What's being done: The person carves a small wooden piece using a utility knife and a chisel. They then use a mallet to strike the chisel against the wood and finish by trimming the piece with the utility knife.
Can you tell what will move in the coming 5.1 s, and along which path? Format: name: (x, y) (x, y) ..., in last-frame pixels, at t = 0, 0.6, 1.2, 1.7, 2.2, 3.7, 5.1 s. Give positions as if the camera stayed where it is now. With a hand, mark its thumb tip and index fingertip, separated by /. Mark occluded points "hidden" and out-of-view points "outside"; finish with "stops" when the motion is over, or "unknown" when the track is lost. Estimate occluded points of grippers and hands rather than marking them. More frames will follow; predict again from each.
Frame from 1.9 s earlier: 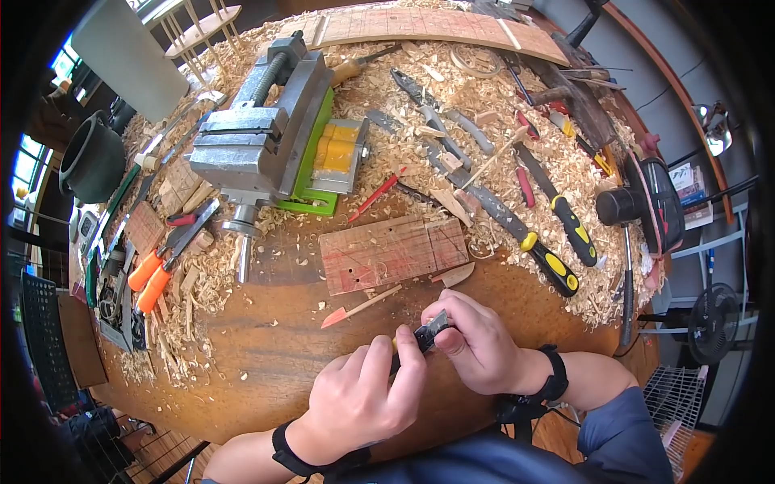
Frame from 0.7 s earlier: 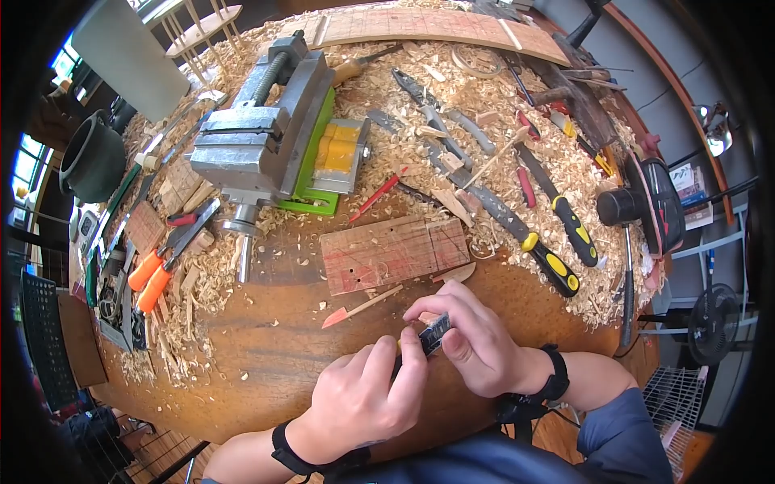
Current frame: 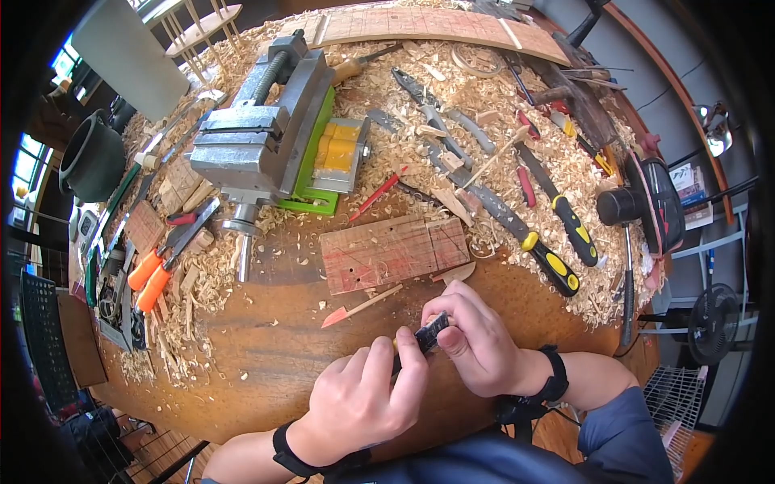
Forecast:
yellow and black utility knife: (411, 346) (412, 345) (369, 340) (352, 333) (377, 347) (339, 320) (412, 348)
small carved wooden piece: (431, 318) (430, 317) (433, 320) (425, 340) (432, 345) (463, 308) (452, 316)
left hand: (410, 365)/(402, 330) (409, 363)/(402, 327) (385, 339)/(372, 306) (394, 330)/(386, 326) (408, 353)/(403, 347) (332, 315)/(336, 302) (412, 358)/(407, 313)
right hand: (431, 341)/(423, 312) (432, 339)/(421, 312) (437, 324)/(427, 307) (433, 344)/(431, 329) (437, 347)/(433, 330) (470, 320)/(460, 281) (440, 357)/(432, 301)

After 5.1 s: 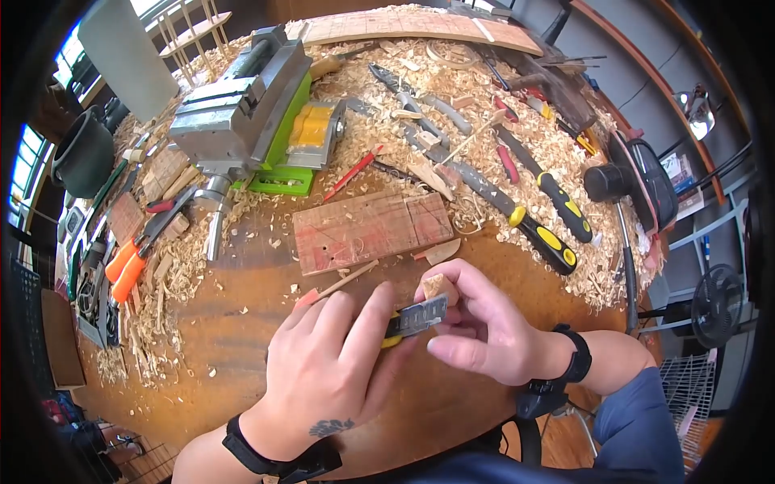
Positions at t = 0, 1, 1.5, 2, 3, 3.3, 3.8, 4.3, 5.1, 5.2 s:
small carved wooden piece: (437, 289) (436, 298) (439, 302) (442, 304) (454, 307) (433, 295) (449, 299) (445, 293) (431, 299) (433, 300)
right hand: (427, 337)/(414, 275) (422, 339)/(412, 298) (422, 345)/(415, 309) (422, 348)/(422, 311) (418, 336)/(429, 311) (426, 336)/(411, 290) (426, 330)/(423, 300) (433, 310)/(420, 289) (437, 324)/(405, 292) (434, 325)/(407, 298)

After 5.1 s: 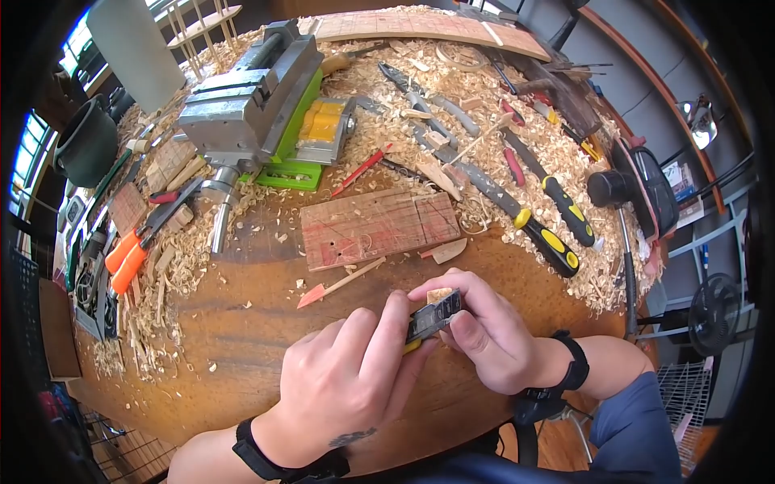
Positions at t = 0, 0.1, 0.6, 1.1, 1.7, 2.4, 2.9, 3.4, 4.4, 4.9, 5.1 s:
yellow and black utility knife: (412, 332) (413, 334) (418, 340) (416, 338) (417, 339) (417, 341) (380, 321) (364, 340) (347, 333) stops
small carved wooden piece: (440, 296) (441, 298) (440, 302) (440, 301) (441, 298) (461, 304) (474, 307) (453, 300) (423, 317) stops
left hand: (409, 347)/(399, 294) (411, 348)/(400, 296) (415, 350)/(401, 301) (409, 348)/(394, 300) (413, 348)/(401, 297) (410, 350)/(394, 300) (382, 327)/(365, 284) (379, 331)/(366, 305) (386, 327)/(383, 323) (384, 330)/(390, 321) (385, 332)/(390, 326)
right hand: (446, 322)/(413, 290) (443, 323)/(415, 295) (455, 326)/(431, 303) (442, 323)/(437, 302) (446, 325)/(420, 292) (440, 328)/(436, 305) (435, 324)/(453, 318) (434, 316)/(434, 299) (423, 336)/(407, 290) (426, 332)/(409, 296) (429, 328)/(412, 306)

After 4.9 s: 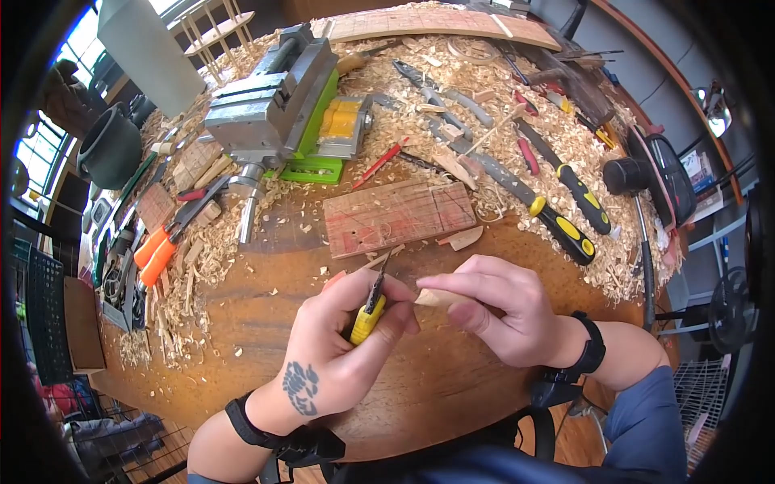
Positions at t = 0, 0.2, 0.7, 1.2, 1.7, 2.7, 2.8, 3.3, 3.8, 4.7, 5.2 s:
yellow and black utility knife: (368, 317) (368, 318) (372, 320) (376, 322) (375, 324) (371, 319) (367, 317) (378, 320) (389, 331) (421, 329) (423, 326)
small carved wooden piece: (441, 299) (438, 299) (440, 312) (440, 317) (440, 318) (440, 309) (444, 304) (435, 305) (445, 310) (466, 288) (467, 290)
left hand: (401, 311)/(406, 303) (401, 313)/(407, 308) (403, 320)/(408, 310) (405, 319)/(407, 314) (407, 322)/(409, 314) (397, 322)/(396, 313) (394, 320)/(396, 307) (408, 318)/(404, 304) (415, 333)/(414, 312) (415, 346)/(432, 288) (416, 348)/(426, 288)
right hand: (441, 314)/(424, 279) (444, 311)/(428, 289) (446, 315)/(446, 319) (446, 319)/(443, 322) (446, 318)/(442, 319) (449, 309)/(431, 301) (452, 304)/(427, 286) (446, 320)/(415, 284) (437, 329)/(430, 304) (445, 356)/(445, 298) (446, 340)/(446, 304)

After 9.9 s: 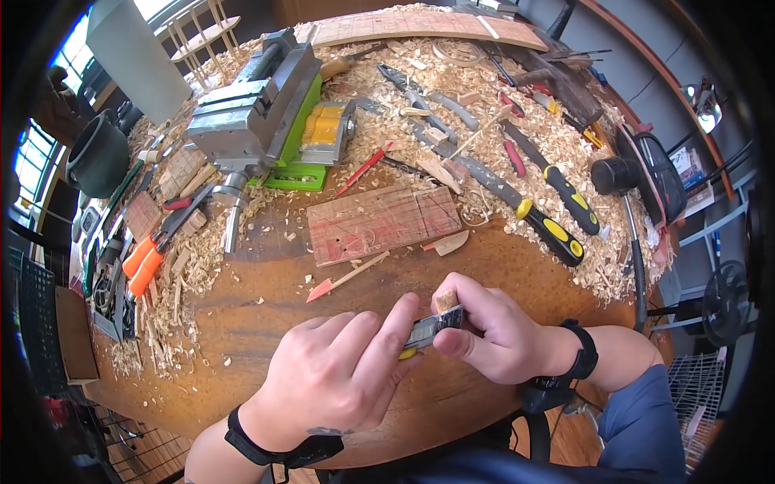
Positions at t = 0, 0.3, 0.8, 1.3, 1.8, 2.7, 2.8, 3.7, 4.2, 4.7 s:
yellow and black utility knife: (409, 341) (410, 341) (411, 343) (413, 342) (411, 338) (392, 324) (397, 327) (415, 338) (416, 338) (398, 326)
left hand: (399, 358)/(407, 298) (398, 358)/(404, 298) (399, 360)/(403, 301) (397, 357)/(402, 298) (395, 355)/(399, 294) (395, 341)/(386, 275) (399, 345)/(394, 279) (410, 359)/(409, 304) (411, 357)/(406, 300) (405, 340)/(387, 286)
right hand: (425, 348)/(430, 317) (426, 344)/(430, 313) (425, 347)/(442, 326) (430, 344)/(427, 307) (426, 343)/(443, 321) (422, 329)/(424, 308) (426, 335)/(421, 305) (450, 330)/(419, 294) (441, 329)/(427, 298) (437, 312)/(434, 296)

